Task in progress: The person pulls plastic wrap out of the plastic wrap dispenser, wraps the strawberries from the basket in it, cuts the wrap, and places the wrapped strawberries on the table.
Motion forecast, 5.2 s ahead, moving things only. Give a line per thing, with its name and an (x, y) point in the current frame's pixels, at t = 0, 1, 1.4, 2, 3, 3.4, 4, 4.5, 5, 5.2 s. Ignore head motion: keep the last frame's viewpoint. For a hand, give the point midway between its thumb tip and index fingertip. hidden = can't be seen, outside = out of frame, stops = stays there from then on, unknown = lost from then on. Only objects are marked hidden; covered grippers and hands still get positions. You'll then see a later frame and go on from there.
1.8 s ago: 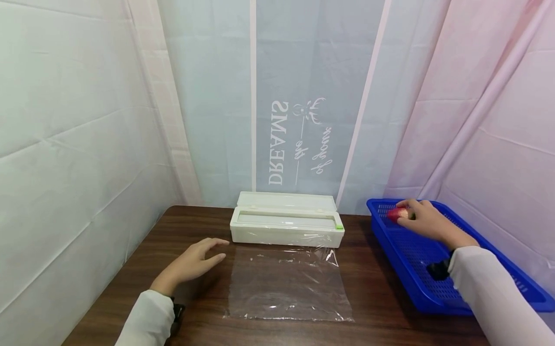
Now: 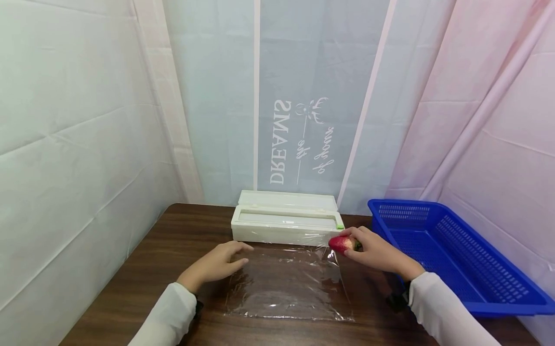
red strawberry: (342, 244) (314, 260) (304, 266) (296, 274) (291, 289) (291, 292) (290, 295) stops
left hand: (253, 257) (270, 266) (278, 269) (288, 274) (287, 294) (286, 297) (286, 300) (286, 302) (281, 300) (274, 307)
right hand: (347, 246) (320, 262) (310, 268) (302, 277) (299, 291) (298, 295) (298, 297) (296, 297) (303, 296) (311, 299)

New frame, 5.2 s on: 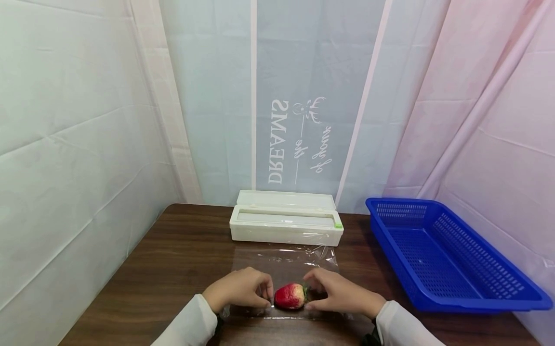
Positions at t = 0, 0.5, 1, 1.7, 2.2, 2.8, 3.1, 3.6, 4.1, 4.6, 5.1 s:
red strawberry: (290, 297) (290, 297) (290, 297) (290, 297) (289, 294) (290, 293) (290, 291) (288, 288) (288, 284) (288, 282) (286, 277)
clear plastic wrap sheet: (287, 278) (287, 278) (287, 278) (286, 276) (287, 275) (289, 273) (288, 271) (287, 269) (286, 267) (287, 265) (287, 261)
left hand: (273, 306) (273, 321) (271, 317) (272, 307) (278, 301) (277, 293) (276, 290) (274, 287) (271, 286) (270, 284) (271, 273)
right hand: (310, 298) (322, 321) (321, 320) (320, 310) (313, 298) (311, 294) (311, 290) (311, 288) (310, 286) (310, 282) (314, 273)

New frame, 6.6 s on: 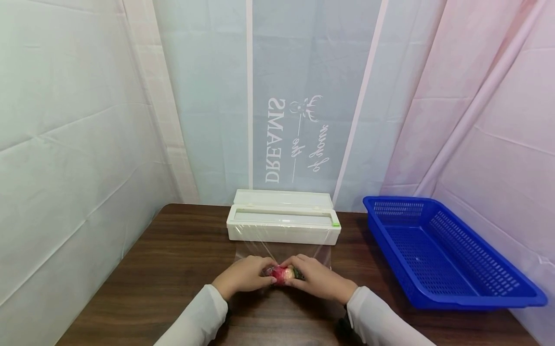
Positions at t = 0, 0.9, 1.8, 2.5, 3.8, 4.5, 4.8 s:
red strawberry: (283, 275) (284, 270) (284, 263) (285, 262) (284, 254) stops
clear plastic wrap sheet: (283, 258) (284, 255) (283, 251) (284, 250) (283, 246) stops
left hand: (281, 277) (284, 275) (283, 267) (282, 266) (281, 257) stops
right hand: (287, 278) (293, 268) (291, 269) (289, 266) (291, 257) (292, 253) (292, 252)

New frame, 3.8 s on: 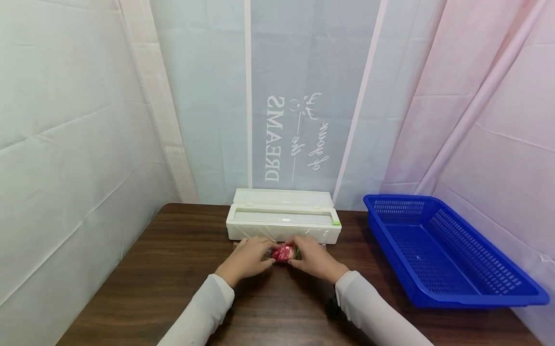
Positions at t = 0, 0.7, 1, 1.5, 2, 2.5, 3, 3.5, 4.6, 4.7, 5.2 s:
clear plastic wrap sheet: (283, 245) (282, 244) (281, 244) (280, 246) (276, 248) (272, 249) (271, 249) (272, 250) (279, 250) stops
left hand: (281, 256) (280, 253) (281, 252) (280, 252) (266, 245) (242, 222) (232, 216) stops
right hand: (291, 256) (291, 252) (292, 251) (292, 250) (291, 250) (289, 250) (290, 250) (291, 249) (326, 220) (330, 220) (338, 221)

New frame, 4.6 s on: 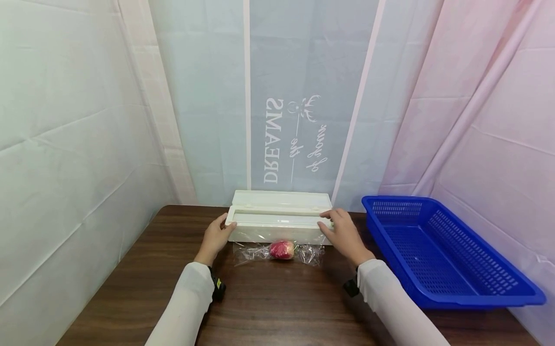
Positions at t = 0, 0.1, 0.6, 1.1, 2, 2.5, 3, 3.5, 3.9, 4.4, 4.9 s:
green cutter slider of the wrap dispenser: (334, 225) (334, 225) (335, 225) (336, 225) (333, 226) (332, 226) (331, 227) (328, 225) (324, 224) (321, 225) (319, 226)
right hand: (325, 222) (329, 221) (337, 222) (336, 227) (335, 229) (335, 230) (334, 230) (332, 230) (330, 230) stops

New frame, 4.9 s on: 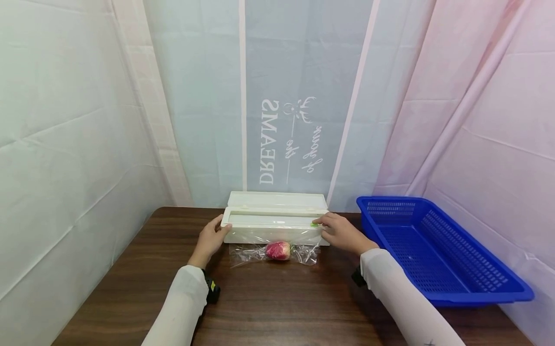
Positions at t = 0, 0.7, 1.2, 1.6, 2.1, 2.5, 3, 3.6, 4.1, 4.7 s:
green cutter slider of the wrap dispenser: (315, 226) (315, 226) (314, 225) (313, 225) (310, 225) (309, 225) (308, 225) (308, 225) (305, 225) (300, 225)
right hand: (322, 229) (317, 229) (316, 229) (316, 229) (314, 229) (314, 229) (311, 230) (310, 229) (307, 229) (306, 227)

